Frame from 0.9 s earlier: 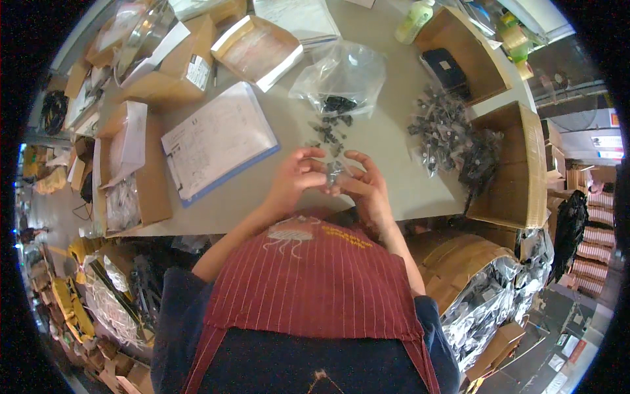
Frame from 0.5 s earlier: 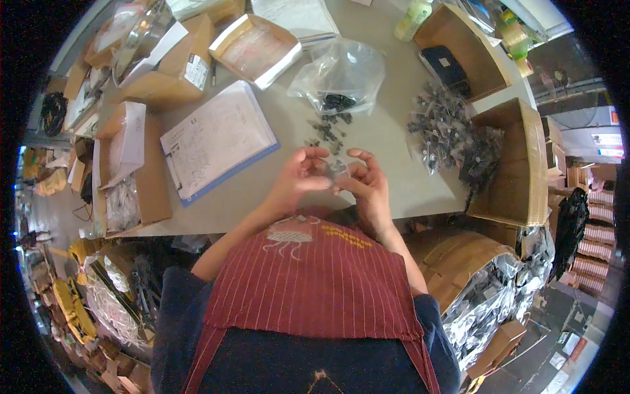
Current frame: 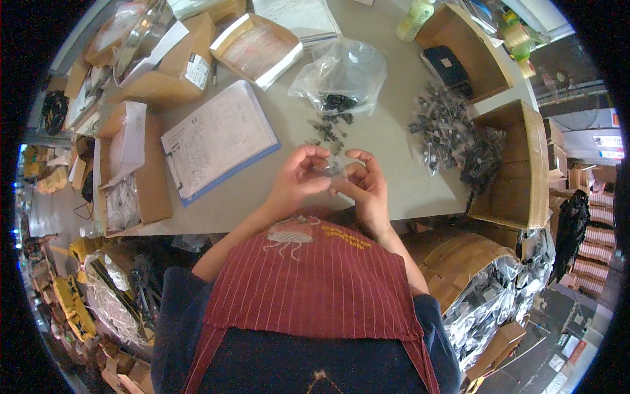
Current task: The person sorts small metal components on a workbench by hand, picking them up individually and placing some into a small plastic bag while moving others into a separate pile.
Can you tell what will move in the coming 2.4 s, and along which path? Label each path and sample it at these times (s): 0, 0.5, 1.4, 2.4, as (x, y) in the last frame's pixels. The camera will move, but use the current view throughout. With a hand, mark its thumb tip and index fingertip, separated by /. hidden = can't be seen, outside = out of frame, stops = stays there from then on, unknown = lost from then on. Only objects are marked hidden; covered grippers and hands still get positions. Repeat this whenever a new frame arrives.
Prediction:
small clear plastic bag with dark components: (334, 170) (331, 174) (370, 182) (376, 162)
left hand: (327, 183)/(326, 155) (326, 189)/(329, 164) (264, 68)/(264, 64) (275, 54)/(280, 58)
right hand: (339, 183)/(349, 155) (340, 184)/(346, 158) (377, 179)/(376, 170) (367, 159)/(374, 141)

